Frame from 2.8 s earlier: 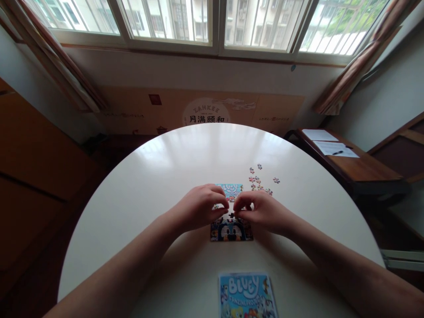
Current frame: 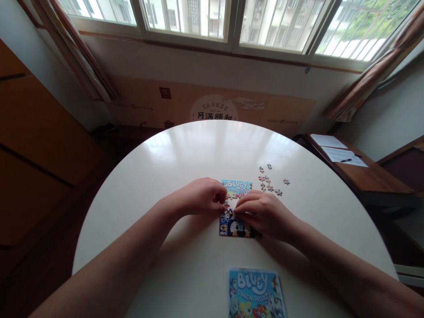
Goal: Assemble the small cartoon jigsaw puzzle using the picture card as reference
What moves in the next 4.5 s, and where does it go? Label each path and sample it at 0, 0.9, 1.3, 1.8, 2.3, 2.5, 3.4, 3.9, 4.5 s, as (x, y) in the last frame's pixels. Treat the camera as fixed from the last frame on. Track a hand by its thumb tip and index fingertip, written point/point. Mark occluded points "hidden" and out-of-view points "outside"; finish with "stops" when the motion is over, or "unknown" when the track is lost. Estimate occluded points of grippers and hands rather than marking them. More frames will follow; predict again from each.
small dark-patterned jigsaw piece: (231, 212) (245, 213) (245, 213) (244, 212) (246, 212) hidden hidden hidden hidden
small multicoloured jigsaw piece: (262, 170) (262, 170) (262, 170) (262, 170) (262, 170) (262, 170) hidden hidden (248, 167)
left hand: (223, 208)/(219, 208) (224, 208)/(219, 207) (225, 209)/(218, 207) (223, 208)/(218, 207) (228, 204)/(224, 204) (238, 213)/(248, 210) (241, 212)/(249, 211) (221, 172)/(222, 177) (222, 175)/(224, 180)
right hand: (238, 214)/(234, 218) (254, 215)/(251, 222) (254, 214)/(252, 221) (254, 216)/(251, 221) (264, 189)/(258, 190) (298, 159)/(291, 158) (263, 169)/(256, 165) (262, 167)/(260, 168) (250, 169)/(250, 169)

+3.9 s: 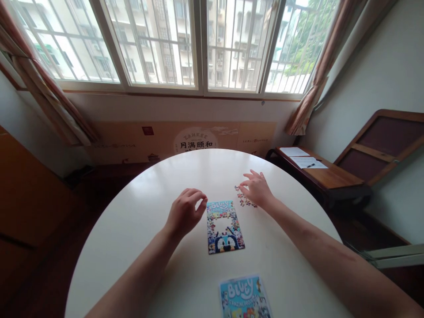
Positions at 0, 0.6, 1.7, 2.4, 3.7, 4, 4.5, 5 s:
small multicoloured jigsaw piece: hidden (228, 189) (224, 214) (225, 213) (217, 231) (216, 232) (217, 229) (220, 231)
left hand: (205, 199)/(206, 202) (206, 201)/(208, 205) (221, 215)/(223, 216) (224, 213)/(223, 218) (213, 225)/(207, 229) (213, 229)/(208, 231) (218, 231)/(209, 230) (218, 232)/(209, 229)
right hand: (240, 187)/(240, 188) (230, 190)/(230, 191) (227, 217)/(224, 214) (225, 211)/(226, 207) (221, 233)/(219, 238) (221, 234)/(219, 240) (224, 235)/(220, 237) (230, 239)/(225, 241)

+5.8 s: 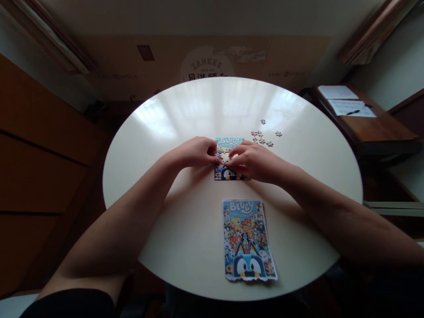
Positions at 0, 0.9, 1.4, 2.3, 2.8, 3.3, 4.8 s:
small jigsaw piece with dark markings: (270, 144) (270, 144) (270, 144) (272, 157) (263, 165) (231, 157) (230, 163)
left hand: (220, 163)/(211, 160) (214, 143)/(204, 144) (222, 159)/(222, 132) (222, 146)/(225, 126) (221, 147)/(225, 131) (222, 161)/(226, 139) (226, 158)/(224, 137)
right hand: (233, 168)/(229, 172) (296, 101)/(284, 98) (276, 137)/(270, 135) (279, 159)/(276, 159) (266, 165)/(261, 164) (235, 156)/(230, 157) (242, 142)/(238, 144)

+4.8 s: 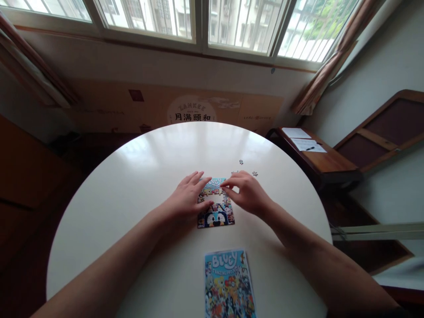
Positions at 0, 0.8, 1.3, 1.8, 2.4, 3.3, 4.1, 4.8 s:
small bluish jigsaw piece: (240, 162) (240, 162) (240, 162) (240, 162) (245, 166) (251, 174) (218, 193) (218, 197)
left hand: (212, 202)/(210, 179) (217, 203)/(213, 180) (209, 188)/(207, 172) (199, 178)/(199, 168) (198, 177)/(198, 169) (198, 179)/(199, 169) (216, 195)/(217, 190) (216, 201)/(218, 198)
right hand: (226, 187)/(222, 189) (256, 176)/(256, 174) (257, 176)/(255, 175) (255, 174)/(251, 171) (244, 168)/(241, 167) (251, 176)/(250, 176) (222, 197)/(216, 179) (221, 201)/(215, 176)

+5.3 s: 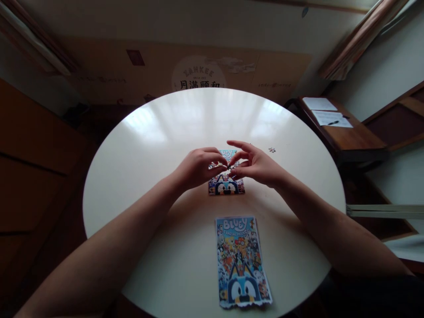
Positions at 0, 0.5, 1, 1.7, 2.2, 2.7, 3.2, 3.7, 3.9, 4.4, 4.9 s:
small bluish jigsaw piece: (229, 167) (229, 166) (229, 160) (222, 166) (221, 173) stops
left hand: (228, 168)/(227, 168) (228, 168)/(227, 170) (226, 161)/(226, 163) (219, 168)/(221, 169) (215, 174)/(219, 174) (215, 174)/(221, 173) (215, 175)/(221, 176) stops
right hand: (231, 174)/(227, 143) (231, 170)/(224, 158) (230, 165)/(225, 154) (229, 171)/(220, 169) (229, 173)/(224, 174) (229, 171)/(222, 173) (229, 174)/(223, 177) stops

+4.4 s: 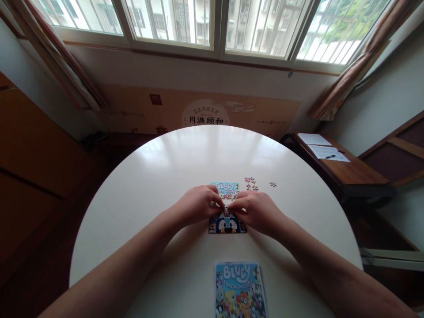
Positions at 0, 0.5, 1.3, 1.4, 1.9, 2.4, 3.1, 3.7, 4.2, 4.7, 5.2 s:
small pinkish patterned jigsaw piece: (273, 185) (273, 185) (273, 185) (273, 185) (273, 185) (273, 185) (273, 185) (273, 185) (273, 185) (265, 185) (258, 185)
left hand: (219, 209)/(225, 211) (220, 210)/(225, 212) (220, 209)/(225, 210) (220, 208)/(226, 208) (221, 209)/(226, 209) (218, 209)/(227, 213) (224, 214)/(225, 217) (222, 213)/(228, 216) (227, 198)/(216, 207) (210, 177)/(202, 195) (208, 177)/(202, 194)
right hand: (235, 210)/(230, 214) (234, 210)/(229, 214) (234, 209)/(229, 212) (234, 209)/(229, 209) (234, 211)/(228, 210) (233, 212)/(229, 215) (238, 217)/(234, 219) (241, 217)/(233, 220) (280, 163)/(272, 161) (269, 175)/(263, 174) (263, 187)/(255, 185)

